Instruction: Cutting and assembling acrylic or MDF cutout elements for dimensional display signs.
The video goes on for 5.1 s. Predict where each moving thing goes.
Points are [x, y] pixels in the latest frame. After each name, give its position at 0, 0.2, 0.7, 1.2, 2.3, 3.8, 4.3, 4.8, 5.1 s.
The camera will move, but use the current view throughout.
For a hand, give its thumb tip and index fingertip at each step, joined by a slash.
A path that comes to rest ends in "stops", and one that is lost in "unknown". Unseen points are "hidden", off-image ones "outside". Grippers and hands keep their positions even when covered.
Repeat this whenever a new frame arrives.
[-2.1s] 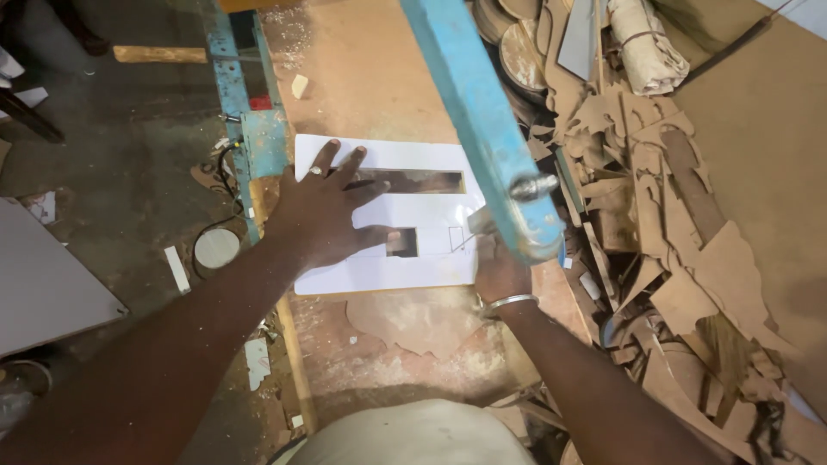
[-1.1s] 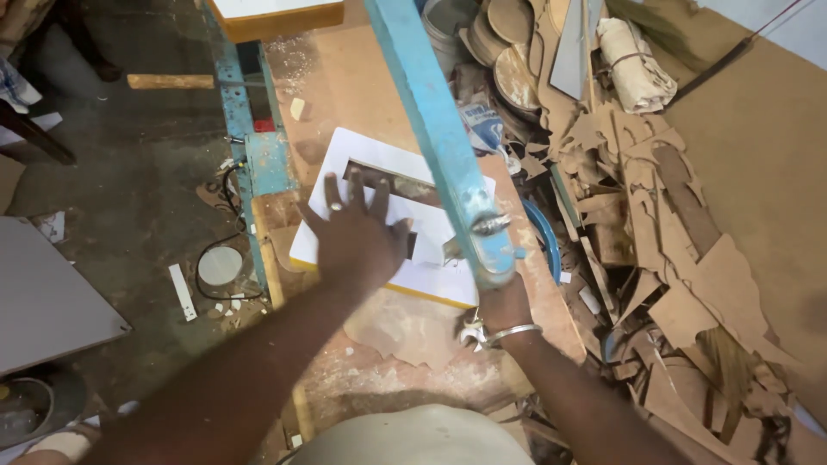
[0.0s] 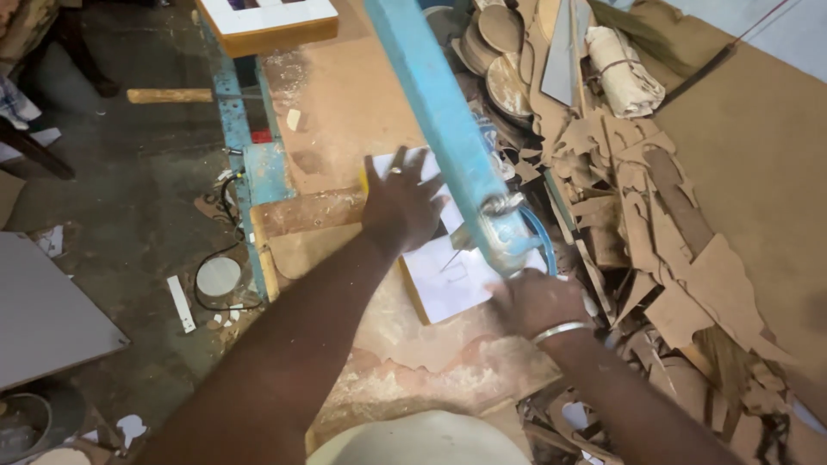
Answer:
white switchboard box with long slot and small cutouts: [446, 235] [467, 237] [467, 238] [467, 233] [470, 227] [472, 224] [468, 231] [471, 230] [476, 239]
left hand: [443, 200]/[442, 173] [437, 186]/[424, 153] [447, 210]/[420, 167] [451, 211]/[420, 159] [464, 202]/[425, 155] [434, 198]/[422, 154] [459, 207]/[422, 162] [461, 206]/[428, 157] [463, 216]/[439, 163]
right hand: [494, 294]/[517, 290] [486, 305]/[504, 300] [509, 273]/[540, 245] [510, 274]/[541, 235] [513, 285]/[540, 236] [509, 268]/[539, 225] [510, 261]/[536, 237] [513, 285]/[543, 240] [515, 280]/[545, 255]

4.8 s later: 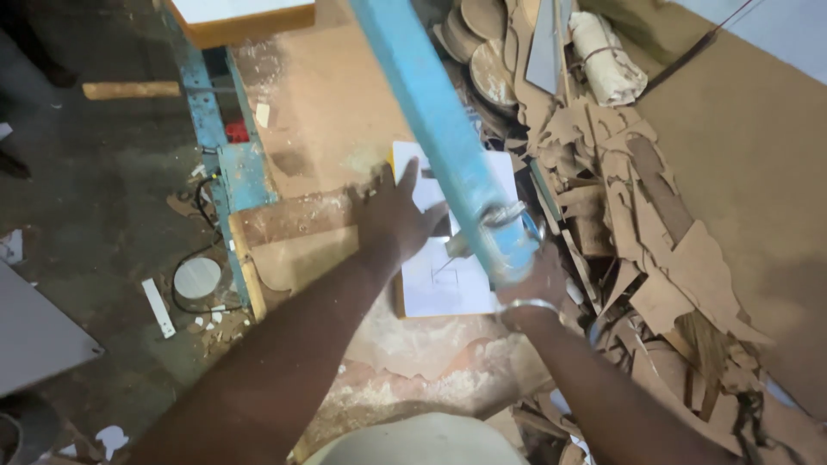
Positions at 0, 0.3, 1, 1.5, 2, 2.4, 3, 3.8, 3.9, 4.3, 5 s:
white switchboard box with long slot and small cutouts: [456, 230] [461, 240] [469, 247] [474, 248] [474, 249] [472, 249] [445, 241] [358, 266] [348, 282] [334, 284] [332, 274]
left hand: [446, 207]/[410, 155] [448, 217]/[421, 161] [450, 220]/[452, 168] [463, 220]/[450, 176] [459, 217]/[447, 184] [460, 218]/[458, 161] [426, 214]/[418, 164] [308, 325]/[263, 266] [301, 351]/[256, 284] [299, 310]/[235, 254] [290, 294]/[240, 239]
right hand: [499, 285]/[529, 238] [501, 280]/[531, 253] [497, 295]/[533, 282] [491, 301]/[535, 292] [492, 300]/[535, 286] [489, 300]/[531, 279] [482, 284]/[510, 257] [449, 313]/[443, 296] [449, 312]/[444, 296] [442, 300]/[439, 287] [439, 291]/[444, 299]

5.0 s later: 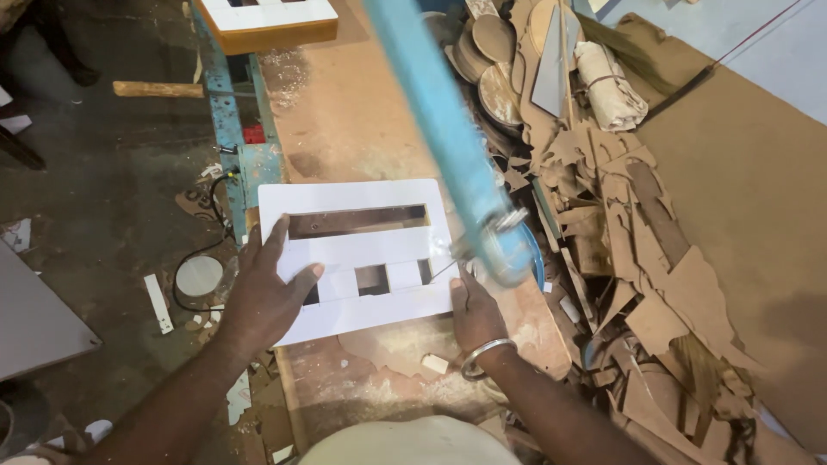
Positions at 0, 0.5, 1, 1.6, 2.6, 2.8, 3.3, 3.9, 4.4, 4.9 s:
right hand: [456, 283]/[459, 293] [458, 281]/[462, 267] [459, 281]/[463, 266] [458, 287]/[462, 301] [457, 287]/[458, 277] [457, 290]/[461, 273] [455, 292]/[458, 275] [455, 289]/[456, 288] [456, 282]/[460, 272] [460, 293]/[462, 277]

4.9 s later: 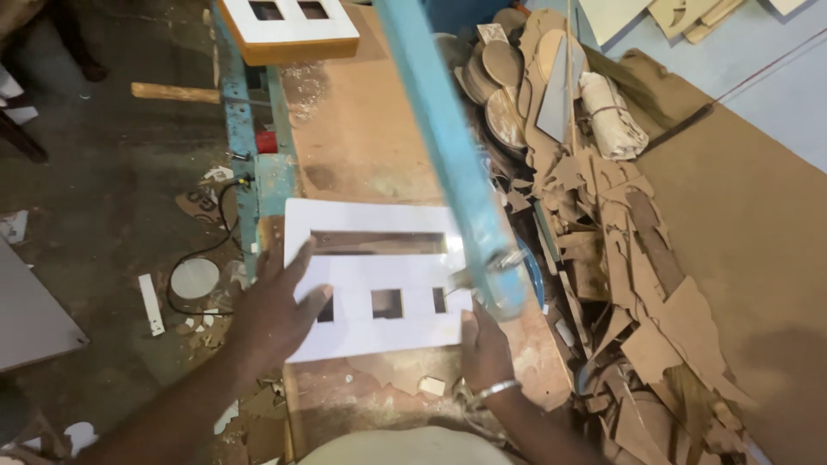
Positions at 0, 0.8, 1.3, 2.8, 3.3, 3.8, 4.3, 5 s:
white switchboard box with long slot and small cutouts: [376, 278] [384, 325] [418, 332] [420, 330] [388, 301] [391, 283] [392, 276] [395, 273]
left hand: [327, 292]/[304, 239] [327, 370]/[320, 303] [386, 444]/[369, 364] [391, 450]/[379, 371] [327, 344]/[329, 301] [384, 288]/[366, 234] [391, 283]/[381, 227] [393, 277]/[389, 224]
right hand: [469, 315]/[469, 298] [485, 296]/[489, 294] [481, 249]/[477, 237] [470, 250]/[468, 235] [487, 283]/[496, 285] [479, 308]/[479, 315] [478, 294]/[480, 298] [477, 297]/[479, 313]

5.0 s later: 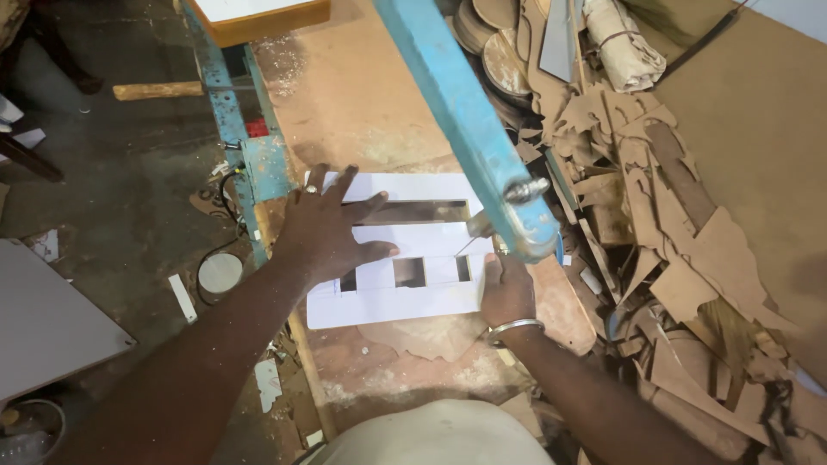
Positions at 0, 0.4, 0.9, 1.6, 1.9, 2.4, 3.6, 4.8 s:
left hand: [392, 253]/[383, 197] [392, 251]/[383, 193] [393, 249]/[383, 192] [396, 244]/[383, 188] [397, 241]/[382, 186] [398, 240]/[383, 186] [395, 237]/[381, 184] [394, 232]/[380, 180]
right hand: [489, 262]/[493, 278] [491, 254]/[490, 261] [491, 254]/[486, 260] [485, 264]/[484, 253] [491, 267]/[489, 258] [489, 263]/[487, 250] [488, 269]/[491, 254] [487, 239]/[485, 241]

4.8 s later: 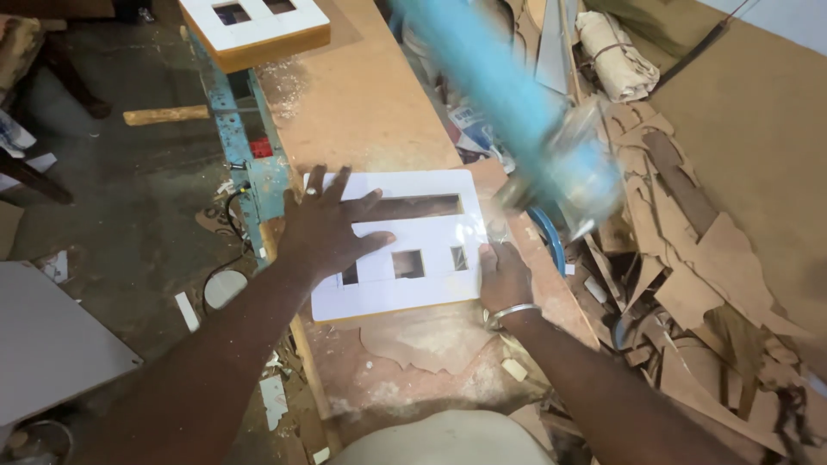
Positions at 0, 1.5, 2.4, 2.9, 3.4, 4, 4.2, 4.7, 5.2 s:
white switchboard box with long slot and small cutouts: [394, 242] [391, 235] [393, 229] [387, 235] [389, 234] [386, 233] [386, 232] [386, 233] [377, 216]
steel open-ended wrench: [498, 238] [488, 252] [493, 274] [489, 272] [491, 309] stops
left hand: [393, 242]/[378, 192] [290, 226]/[273, 219] [398, 308]/[365, 235] [400, 307]/[366, 232] [399, 307]/[366, 233] [396, 304]/[363, 230] [397, 304]/[363, 229] [397, 304]/[363, 230] [391, 302]/[360, 225]
right hand: [486, 247]/[484, 250] [480, 239]/[483, 240] [494, 241]/[489, 242] [501, 260]/[498, 242] [719, 191]/[773, 132] [672, 160]/outside [633, 173]/outside [659, 165]/outside [492, 185]/[607, 118]

